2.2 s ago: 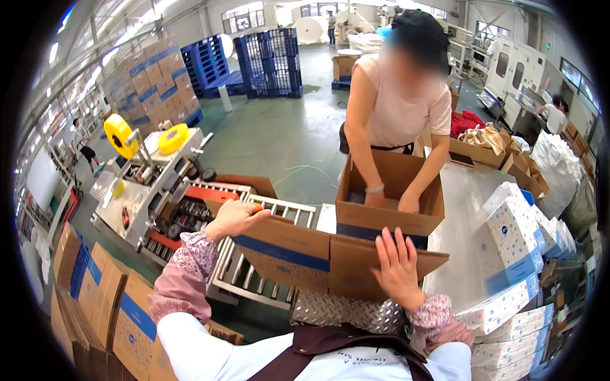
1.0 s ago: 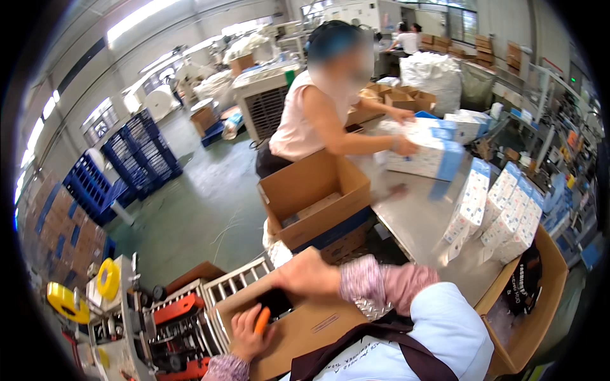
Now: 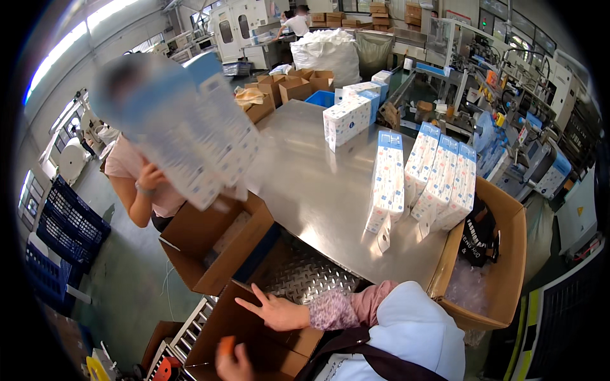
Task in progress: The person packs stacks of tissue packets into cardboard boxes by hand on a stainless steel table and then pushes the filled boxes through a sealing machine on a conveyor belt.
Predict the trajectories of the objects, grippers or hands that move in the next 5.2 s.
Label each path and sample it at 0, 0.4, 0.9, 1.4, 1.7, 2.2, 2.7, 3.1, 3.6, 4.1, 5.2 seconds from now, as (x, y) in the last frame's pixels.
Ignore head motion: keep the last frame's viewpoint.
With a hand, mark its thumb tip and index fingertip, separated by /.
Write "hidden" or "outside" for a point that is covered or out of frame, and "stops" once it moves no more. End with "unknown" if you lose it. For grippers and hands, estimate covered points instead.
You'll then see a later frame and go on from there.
brown cardboard box with blue stripe: (253, 343) (265, 336) (273, 332) (276, 321) stops
orange utility knife: (227, 347) (229, 329) (233, 305) (238, 279) (341, 194) (328, 228) (245, 331) (268, 341) (294, 350) (279, 311) (245, 327)
white and blue tissue pack: (387, 181) (387, 181) (387, 181) (380, 182) (346, 199) (320, 225) (278, 321) (317, 327) (312, 329) (315, 324) (315, 324)
white and blue tissue pack: (349, 118) (349, 118) (349, 118) (349, 118) (349, 118) (329, 152) (304, 182) (259, 319) (291, 317) stops
white and blue tissue pack: hidden (307, 120) (307, 120) (307, 120) (307, 120) (307, 120) (307, 120) (307, 120) (307, 120) (296, 132) (261, 315)
left hand: (239, 347)/(219, 336) outside (251, 368)/(238, 359) (256, 292)/(245, 271) (337, 225)/(344, 185) (306, 246)/(336, 216) (270, 353)/(246, 322) (310, 351)/(296, 335) (299, 350)/(297, 341) (282, 311)/(279, 306) (251, 340)/(241, 319)
right hand: (264, 319)/(242, 299) (289, 290)/(281, 278) (304, 307)/(304, 294) (371, 183)/(371, 155) (349, 159)/(332, 145) (336, 157)/(322, 131) (325, 189)/(317, 145) (277, 321)/(248, 319) (310, 153)/(312, 148) (315, 152)/(310, 127) (347, 334)/(352, 330)

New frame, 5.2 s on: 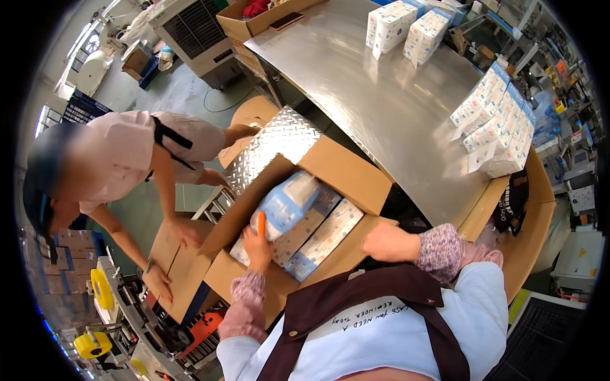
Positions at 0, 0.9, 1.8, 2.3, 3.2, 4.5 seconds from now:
orange utility knife: (261, 224) (285, 211) (311, 235) (347, 93) (349, 97) hidden
white and blue tissue pack: (279, 211) (287, 205) (293, 203) (293, 203) hidden hidden
white and blue tissue pack: (393, 25) (393, 25) (393, 25) (393, 25) (371, 109) (137, 131)
white and blue tissue pack: (428, 34) (428, 34) (428, 34) (428, 34) (411, 120) (297, 105)
white and blue tissue pack: (479, 95) (479, 95) (479, 95) (479, 95) (478, 97) (411, 100)
left hand: (264, 239)/(259, 213) (290, 227)/(288, 207) (316, 249)/(314, 228) (356, 108)/(355, 89) (382, 108)/(357, 94) (217, 263)/(212, 226)
right hand: (372, 252)/(377, 249) (476, 231)/(479, 233) (346, 197)/(349, 187) (398, 53)/(400, 52) (466, 99)/(481, 83) (363, 218)/(355, 186)

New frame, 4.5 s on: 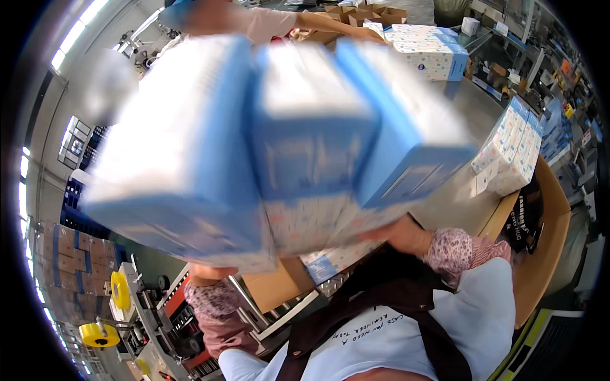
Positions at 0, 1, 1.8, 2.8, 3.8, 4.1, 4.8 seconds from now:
brown cardboard box with blue stripe: (291, 276) (291, 276) (282, 260) (271, 271) (189, 307) stops
orange utility knife: hidden hidden (233, 314) hidden (222, 320) outside (315, 380)
white and blue tissue pack: (176, 152) (297, 226) (273, 246) hidden hidden hidden hidden
white and blue tissue pack: (307, 138) (316, 253) (293, 265) hidden hidden hidden hidden
white and blue tissue pack: (405, 129) (332, 277) (315, 283) hidden hidden hidden hidden
left hand: (233, 268)/(233, 236) (265, 252)/(249, 249) (253, 319)/(241, 303) (230, 285)/(238, 288) (230, 318)/(216, 318) outside (327, 370)/(304, 379)
right hand: (363, 237)/(357, 208) (355, 264)/(358, 244) (349, 187)/(348, 197) (311, 228)/(316, 224) (293, 295)/(296, 294) (344, 248)/(347, 248) (265, 380)/(258, 372)

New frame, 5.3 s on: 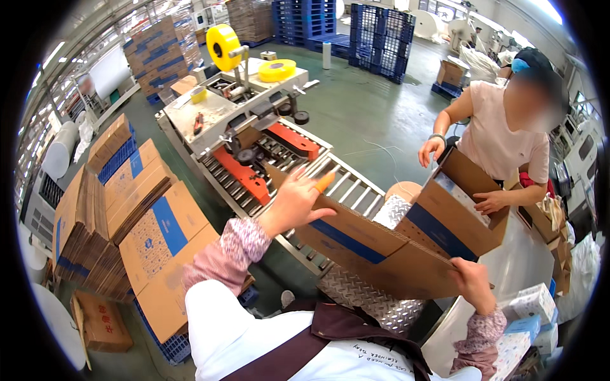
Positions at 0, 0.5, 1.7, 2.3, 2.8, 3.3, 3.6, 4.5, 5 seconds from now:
brown cardboard box with blue stripe: (367, 246) (392, 236) (384, 250) (338, 240) (363, 256) (353, 263) (385, 282) (387, 268) (387, 268)
orange utility knife: (324, 182) hidden (338, 199) (313, 197) (289, 196) (305, 218) (343, 243) (361, 271) (375, 293)
left hand: (329, 213)/(329, 177) (332, 189)/(322, 180) (345, 205)/(340, 193) (397, 275)/(389, 272) (299, 210)/(300, 198) (309, 233)/(312, 230) (347, 256)/(347, 248) (371, 318)/(367, 308) (365, 303)/(375, 296)
right hand: (451, 274)/(452, 264) (440, 276)/(438, 286) (451, 275)/(456, 268) (409, 266)/(398, 263) (426, 287)/(431, 278) (384, 299)/(394, 289) (414, 316)/(431, 312) (370, 300)/(372, 296) (367, 299)/(372, 283)

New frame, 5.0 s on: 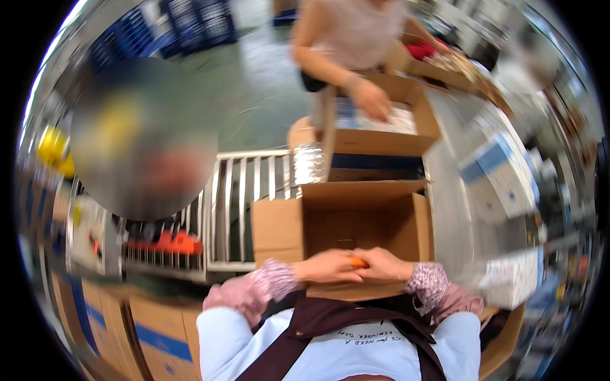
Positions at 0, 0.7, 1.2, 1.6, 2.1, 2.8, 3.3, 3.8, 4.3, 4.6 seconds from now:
orange utility knife: (357, 262) (309, 215) (478, 179) (491, 167) (354, 243) (415, 212) (460, 184) (494, 211) (363, 206) (350, 202)
white and blue tissue pack: hidden (498, 175) (472, 185) (496, 192) (357, 253) (366, 261) (361, 256) stops
white and blue tissue pack: hidden (516, 163) (499, 170) (498, 164) (420, 137) (369, 232) stops
white and blue tissue pack: hidden (496, 138) (496, 138) (496, 138) (496, 138) (487, 137) (469, 150) (470, 215) (371, 212) (350, 205)
left hand: (357, 279)/(359, 263) (319, 226)/(316, 197) (466, 197)/(482, 174) (482, 195)/(499, 162) (349, 265)/(362, 239) (339, 250)/(342, 238) (454, 194)/(469, 181) (476, 214)/(504, 204) (351, 215)/(377, 197) (341, 210)/(357, 196)
right hand: (355, 273)/(346, 255) (496, 174)/(510, 155) (501, 191)/(512, 167) (504, 191)/(516, 177) (441, 215)/(460, 159) (496, 150)/(506, 145) (480, 183)/(488, 162) (461, 342)/(463, 341) (458, 305)/(459, 300) (451, 287)/(452, 281)

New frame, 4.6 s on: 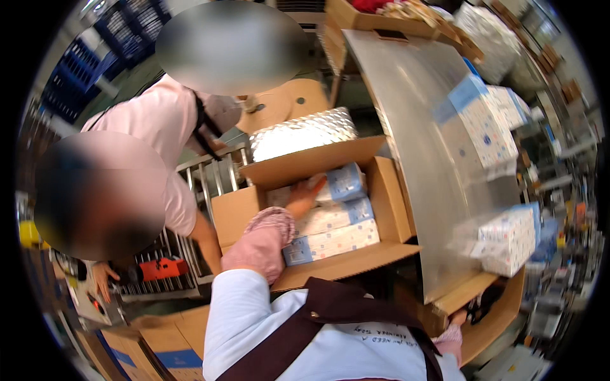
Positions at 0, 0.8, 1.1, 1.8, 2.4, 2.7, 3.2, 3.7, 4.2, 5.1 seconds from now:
orange utility knife: (317, 186) (331, 201) (336, 207) (400, 182) (448, 167) (452, 171) (459, 179) (447, 145) (341, 248) (315, 217)
white and blue tissue pack: (479, 122) (479, 122) (479, 122) (453, 126) (438, 160) (440, 154) (429, 210) (444, 173) (349, 245) (341, 252)
white and blue tissue pack: hidden hidden hidden (507, 128) (494, 134) (499, 145) (487, 153) (484, 139) (440, 132) (343, 214)
white and blue tissue pack: hidden hidden hidden (466, 89) (466, 89) (466, 89) (466, 89) (466, 89) (446, 87) (414, 87)
left hand: (310, 196)/(323, 178) (346, 228)/(351, 211) (337, 224)/(339, 206) (393, 198)/(406, 179) (440, 169)/(450, 163) (439, 173)/(443, 168) (458, 193)/(456, 185) (437, 178)/(462, 137) (338, 267)/(348, 238) (330, 239)/(318, 208)
right hand: (443, 264)/(443, 257) (507, 242)/(507, 236) (445, 202)/(441, 199) (478, 161)/(485, 129) (484, 125)/(490, 117) (494, 148)/(507, 143) (483, 178)/(495, 147) (485, 174)/(500, 150) (459, 189)/(487, 138) (424, 99)/(429, 66)

